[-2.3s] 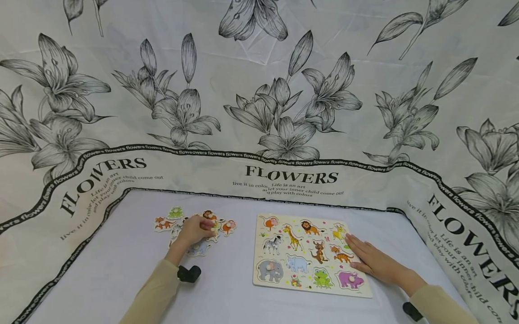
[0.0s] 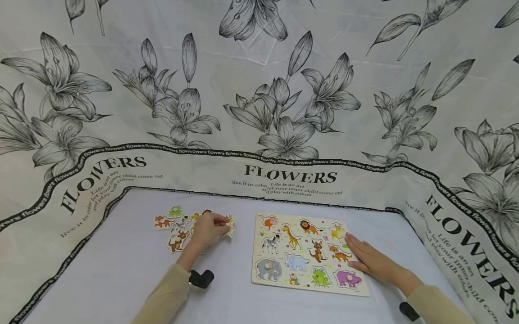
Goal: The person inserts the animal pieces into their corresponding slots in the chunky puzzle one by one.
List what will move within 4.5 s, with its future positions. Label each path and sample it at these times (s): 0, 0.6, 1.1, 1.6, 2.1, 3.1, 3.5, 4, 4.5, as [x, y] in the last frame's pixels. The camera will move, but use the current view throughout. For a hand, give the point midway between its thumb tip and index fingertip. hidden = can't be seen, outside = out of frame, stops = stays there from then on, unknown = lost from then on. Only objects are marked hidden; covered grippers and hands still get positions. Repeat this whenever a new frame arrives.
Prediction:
yellow rabbit puzzle piece: [230, 226] [248, 229] [265, 231] [277, 233] [287, 234] [302, 238] [311, 234] [319, 234] [324, 233]
left hand: [238, 224] [257, 227] [273, 229] [285, 231] [295, 231] [312, 232] [317, 233] [324, 232] [328, 230]

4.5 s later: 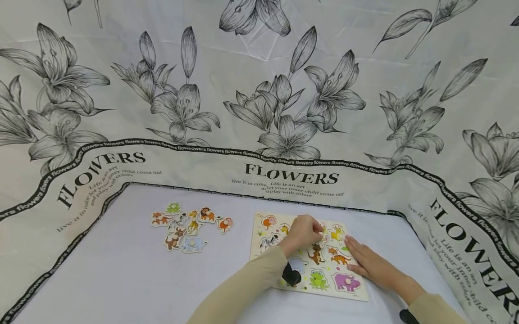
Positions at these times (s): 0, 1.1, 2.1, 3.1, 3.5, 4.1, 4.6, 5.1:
yellow rabbit puzzle piece: [324, 235] [335, 235] stops
left hand: [328, 232] [340, 235] [344, 233] [345, 232] [345, 232] [347, 233] [343, 229] [338, 227]

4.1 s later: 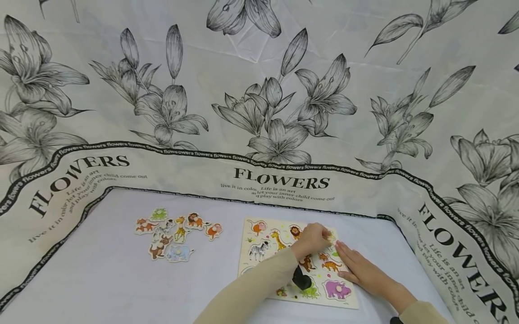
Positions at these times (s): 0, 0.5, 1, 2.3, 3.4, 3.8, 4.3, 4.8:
left hand: [338, 238] [334, 234] [330, 233] [293, 228] [254, 229] [241, 235] [221, 234] [200, 225]

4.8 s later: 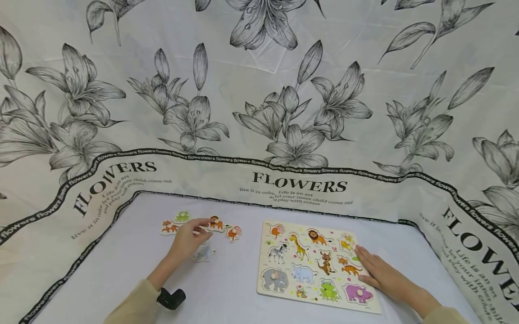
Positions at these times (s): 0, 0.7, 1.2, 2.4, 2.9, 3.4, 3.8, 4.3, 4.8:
left hand: [221, 226] [196, 214] [182, 208] [179, 223] stops

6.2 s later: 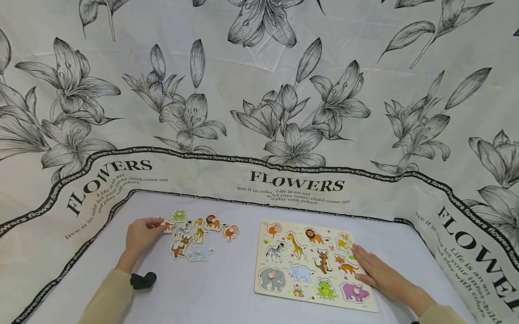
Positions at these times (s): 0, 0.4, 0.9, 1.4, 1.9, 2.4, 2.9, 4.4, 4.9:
orange tiger puzzle piece: [165, 226] [170, 225] [184, 224] [199, 226] [217, 231] [228, 234] [235, 236] [264, 240] [278, 243]
left hand: [173, 223] [176, 223] [190, 220] [208, 224] [225, 228] [237, 231] [244, 233] [272, 238] [287, 240]

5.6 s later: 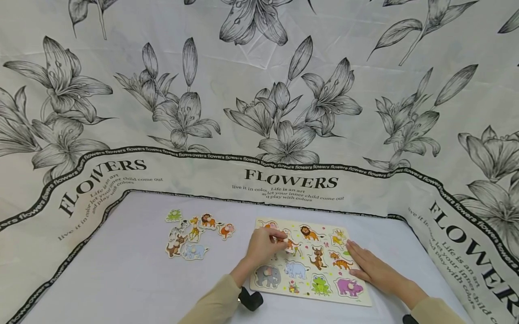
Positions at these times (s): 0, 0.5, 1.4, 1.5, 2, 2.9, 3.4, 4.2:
orange tiger puzzle piece: [289, 244] [303, 246] [315, 249] [317, 248] [319, 250] [328, 254] [334, 257] [342, 262]
left hand: [295, 239] [310, 244] [323, 246] [324, 245] [326, 245] [335, 249] [341, 251] [350, 255]

